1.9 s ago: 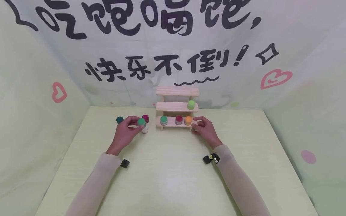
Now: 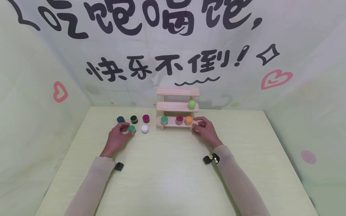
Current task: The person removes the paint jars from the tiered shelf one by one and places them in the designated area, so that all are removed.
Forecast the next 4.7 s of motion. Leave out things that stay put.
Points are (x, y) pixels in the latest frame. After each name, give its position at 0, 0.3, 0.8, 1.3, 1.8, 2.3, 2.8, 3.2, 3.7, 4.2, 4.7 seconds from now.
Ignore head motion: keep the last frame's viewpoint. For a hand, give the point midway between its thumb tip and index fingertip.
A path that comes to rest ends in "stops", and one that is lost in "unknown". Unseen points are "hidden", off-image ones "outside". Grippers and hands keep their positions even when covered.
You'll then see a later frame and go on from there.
lime green paint jar: (192, 104) (192, 104) (192, 104) (192, 104) (192, 104) (192, 104) (192, 104) (192, 104) (192, 105) (189, 106) (177, 113)
left hand: (131, 128) (132, 126) (138, 122) (150, 117) (161, 112) (174, 107) (183, 104) (189, 104) (193, 104) (190, 106) (178, 112)

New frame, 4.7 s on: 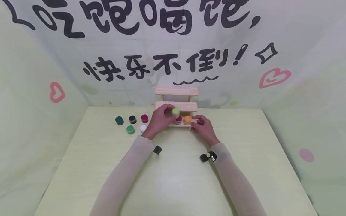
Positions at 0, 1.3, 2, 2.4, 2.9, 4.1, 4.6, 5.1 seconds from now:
lime green paint jar: (176, 112) (138, 123) (121, 126) (119, 129) (117, 130) hidden hidden (117, 130)
left hand: (177, 112) (138, 122) (121, 125) (118, 128) (115, 130) (123, 123) (138, 121) (154, 121)

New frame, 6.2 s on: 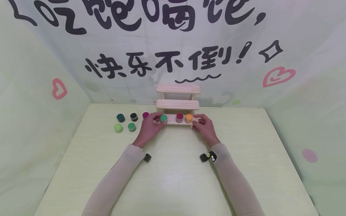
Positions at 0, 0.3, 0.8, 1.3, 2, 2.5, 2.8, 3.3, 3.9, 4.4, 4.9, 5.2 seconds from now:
green-lidded paint jar: (164, 119) (162, 122) (154, 129) (149, 134) (143, 139) stops
left hand: (165, 118) (163, 122) (155, 129) (150, 134) (143, 139) (142, 137) (142, 132) (151, 126) (165, 121) (173, 118) (179, 117) (180, 118)

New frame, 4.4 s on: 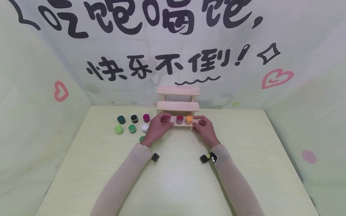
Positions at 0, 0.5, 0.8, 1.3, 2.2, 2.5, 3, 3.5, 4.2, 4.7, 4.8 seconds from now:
red-lidded paint jar: (180, 120) (180, 120) (179, 120) (177, 121) (170, 130) (162, 132) (143, 133) (130, 135) (129, 140) stops
left hand: (173, 120) (179, 119) (180, 119) (179, 121) (172, 131) (164, 132) (145, 132) (132, 135) (129, 140) stops

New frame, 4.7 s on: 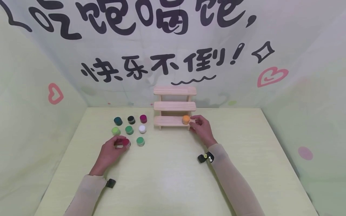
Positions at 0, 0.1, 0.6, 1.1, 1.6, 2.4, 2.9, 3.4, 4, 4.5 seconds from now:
orange paint jar: (186, 119) (186, 119) (186, 119) (186, 119) (186, 119) (186, 119) (186, 119) (186, 119) (184, 124) (180, 129)
left hand: (126, 142) (126, 143) (127, 138) (137, 133) (149, 130) (176, 126) (185, 120) (188, 119) (186, 124) (183, 130)

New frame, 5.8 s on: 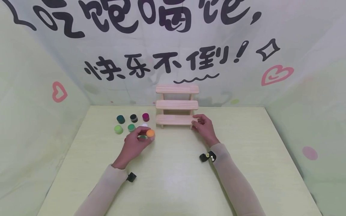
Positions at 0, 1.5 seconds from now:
orange paint jar: (151, 134) (115, 138)
left hand: (152, 135) (115, 138)

